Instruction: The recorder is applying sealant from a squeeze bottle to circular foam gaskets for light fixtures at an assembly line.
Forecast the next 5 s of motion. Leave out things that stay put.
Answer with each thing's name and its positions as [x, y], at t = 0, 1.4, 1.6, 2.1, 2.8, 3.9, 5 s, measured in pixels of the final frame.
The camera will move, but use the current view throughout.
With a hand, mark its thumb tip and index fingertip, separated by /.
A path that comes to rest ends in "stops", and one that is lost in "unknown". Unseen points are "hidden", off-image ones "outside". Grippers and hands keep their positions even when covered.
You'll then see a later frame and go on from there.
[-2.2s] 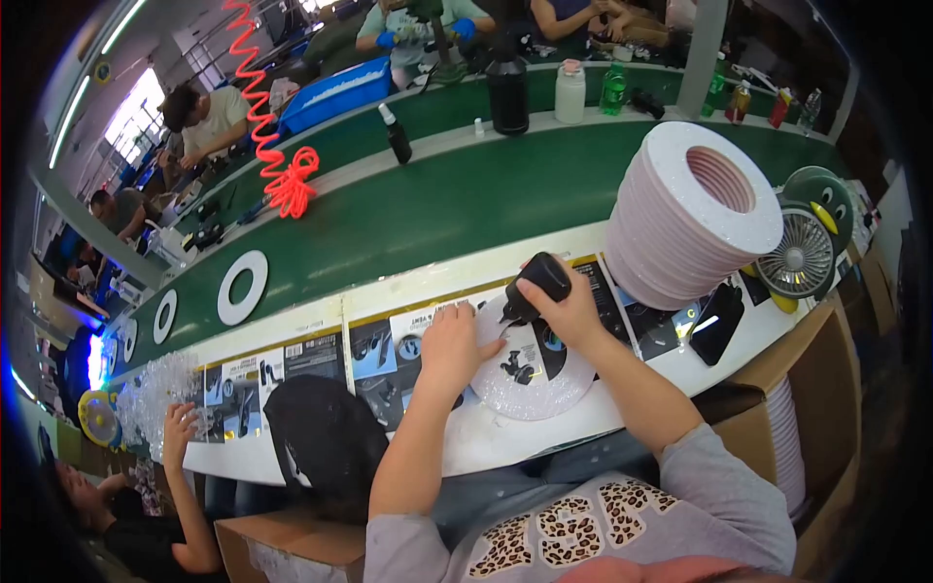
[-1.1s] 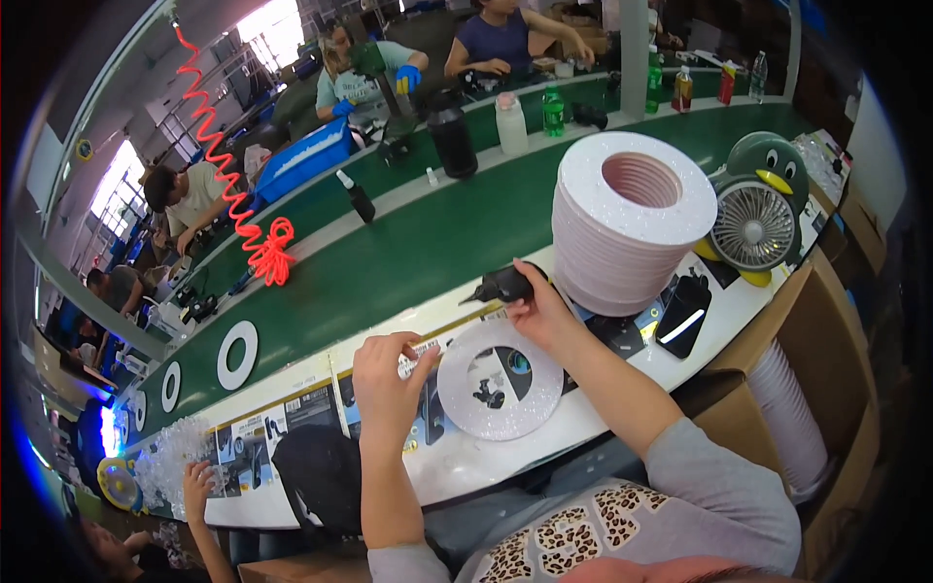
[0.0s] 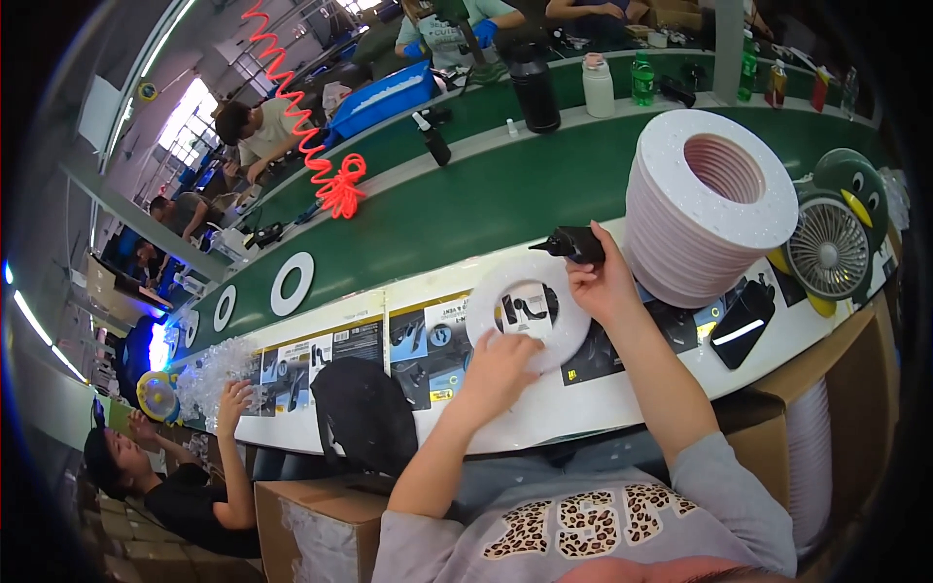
black squeeze bottle: [574, 245] hidden hidden hidden [563, 252] [581, 245] [560, 276]
white ring gasket: [528, 310] [433, 215] stops
white ring gasket: hidden [726, 171] [729, 173] [730, 173] [635, 124] [536, 347] [523, 353]
left hand: [533, 378]/[539, 349] [733, 262]/[741, 189] [740, 260]/[744, 187] [738, 254]/[745, 187] [640, 228]/[627, 138] [542, 416]/[542, 368] [480, 303]/[476, 300]
right hand: [593, 223]/[582, 235] [595, 233]/[567, 234] [594, 231]/[560, 227] [577, 230]/[553, 229] [575, 229]/[565, 241] [591, 224]/[579, 222] [548, 266]/[550, 247]

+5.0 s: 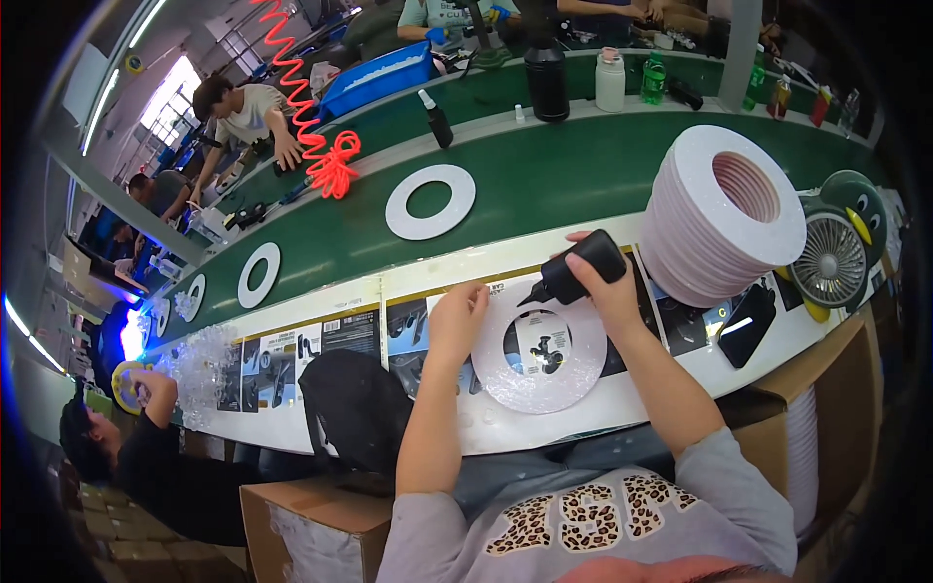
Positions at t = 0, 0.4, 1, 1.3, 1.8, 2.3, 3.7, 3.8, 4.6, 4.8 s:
black squeeze bottle: [580, 268] [568, 284] [562, 290] [559, 290] [560, 290] [568, 293] [546, 317] [546, 317] [534, 319] [532, 318]
left hand: [487, 293]/[481, 289] [504, 295]/[497, 294] [497, 293]/[492, 293] [497, 292]/[491, 292] [496, 292]/[490, 292] [495, 291]/[490, 292] [495, 288]/[490, 290] [494, 289]/[490, 289] [469, 281]/[467, 284] [469, 281]/[468, 285]
right hand: [569, 257]/[570, 237] [551, 282]/[558, 260] [546, 290]/[550, 271] [543, 288]/[548, 271] [545, 289]/[548, 272] [549, 291]/[556, 270] [530, 321]/[532, 301] [529, 321]/[532, 301] [518, 329]/[521, 305] [516, 326]/[522, 303]

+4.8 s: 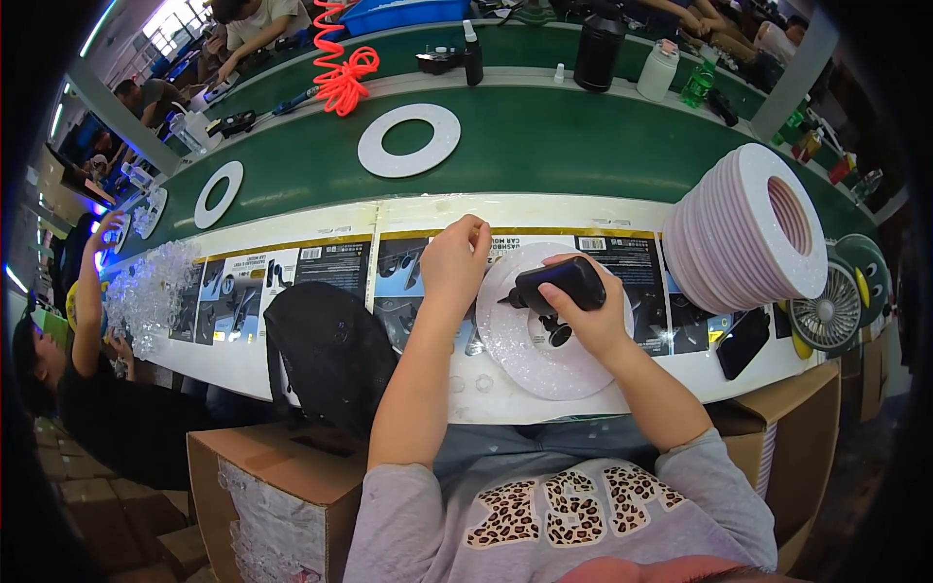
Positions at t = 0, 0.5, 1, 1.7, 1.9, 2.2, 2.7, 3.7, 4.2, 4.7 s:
black squeeze bottle: [558, 286] [558, 285] [560, 284] [581, 260] [580, 260] [577, 260] [578, 260] [562, 312] stops
right hand: [541, 290]/[548, 267] [542, 289]/[548, 266] [543, 287]/[549, 264] [568, 260]/[575, 237] [565, 260]/[572, 238] [563, 262]/[570, 241] [563, 260]/[570, 239] [546, 318]/[544, 303] stops

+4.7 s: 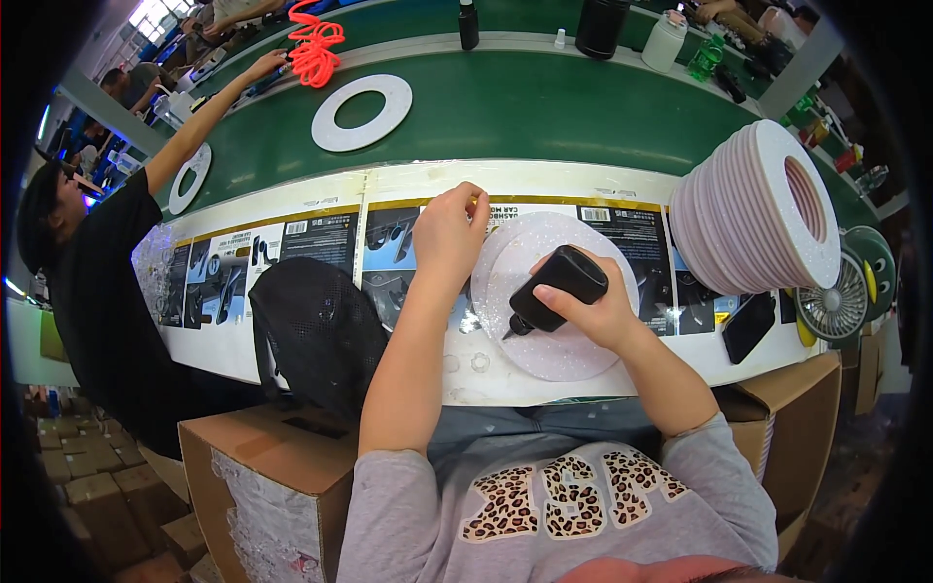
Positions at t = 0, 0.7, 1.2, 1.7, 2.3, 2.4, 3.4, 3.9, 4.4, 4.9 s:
black squeeze bottle: [557, 290] [580, 271] [577, 271] [575, 270] [593, 254] [596, 253] [575, 262] [575, 262] [587, 256] [558, 282]
white ring gasket: [557, 296] [557, 296] [557, 296] [557, 296] [562, 293] [562, 293] [544, 274] stops
left hand: [484, 200]/[478, 204] [483, 201]/[478, 204] [483, 201]/[478, 204] [484, 201]/[478, 204] [537, 258]/[543, 212] [536, 262]/[545, 213] [523, 243]/[519, 205] stops
right hand: [539, 296]/[539, 281] [565, 269]/[563, 253] [559, 267]/[563, 257] [557, 267]/[560, 255] [581, 246]/[578, 235] [583, 244]/[580, 234] [562, 257]/[562, 243] [561, 257]/[561, 243] [574, 246]/[573, 239] [542, 283]/[542, 264]

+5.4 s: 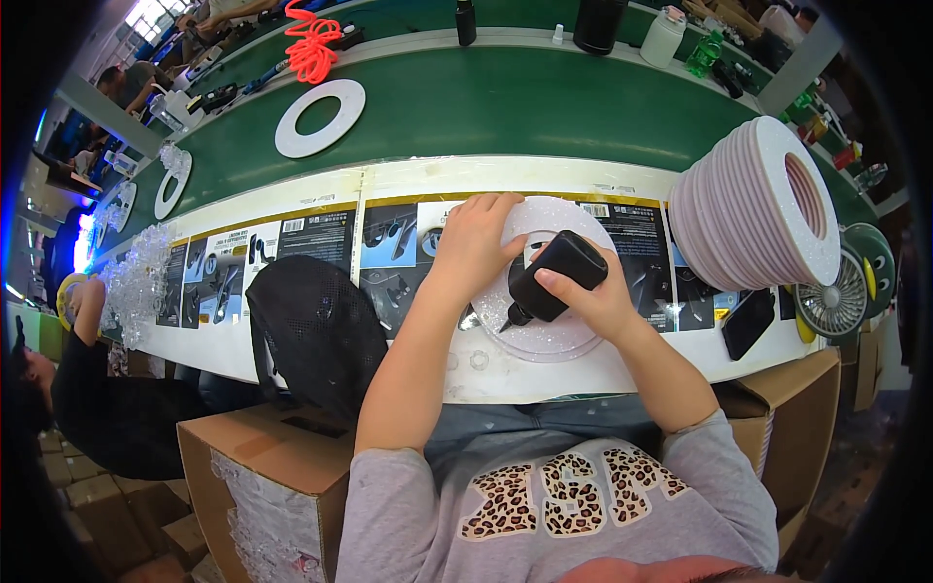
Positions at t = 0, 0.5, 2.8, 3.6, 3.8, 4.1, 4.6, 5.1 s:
black squeeze bottle: [555, 278] [555, 277] [589, 246] [605, 234] [602, 235] [602, 235] [602, 235] [599, 247]
white ring gasket: [541, 271] [542, 271] [521, 247] [511, 240] [512, 240] [511, 240] [512, 241] [503, 231]
left hand: [522, 239]/[519, 201] [522, 239]/[519, 201] [486, 218]/[476, 183] [476, 214]/[463, 180] [475, 214]/[464, 180] [475, 214]/[464, 180] [475, 214]/[464, 180] [465, 208]/[449, 175]
right hand: [540, 278]/[540, 258] [540, 278]/[540, 258] [573, 242]/[575, 231] [587, 226]/[590, 218] [586, 227]/[589, 220] [585, 227]/[588, 220] [584, 228]/[590, 221] [582, 241]/[584, 228]

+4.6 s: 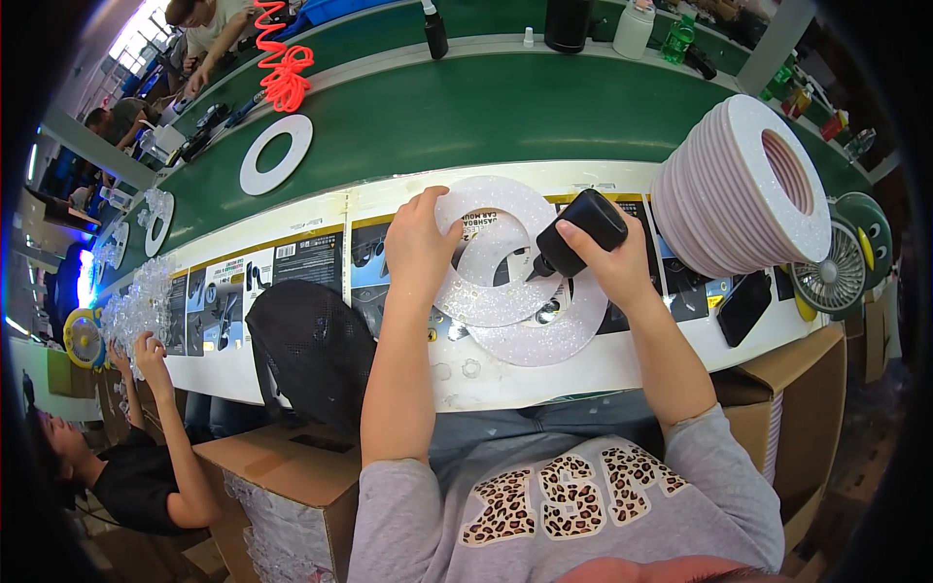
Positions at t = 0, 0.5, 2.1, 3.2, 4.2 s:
black squeeze bottle: [580, 235] [577, 247] [587, 236] [582, 234] [605, 191]
left hand: [457, 226]/[443, 193] [447, 220]/[428, 190] [446, 220]/[428, 190] [445, 220]/[428, 190] [439, 202]/[422, 193]
right hand: [561, 229]/[568, 222] [560, 242]/[562, 230] [568, 232]/[572, 221] [562, 231]/[567, 219] [615, 165]/[610, 179]

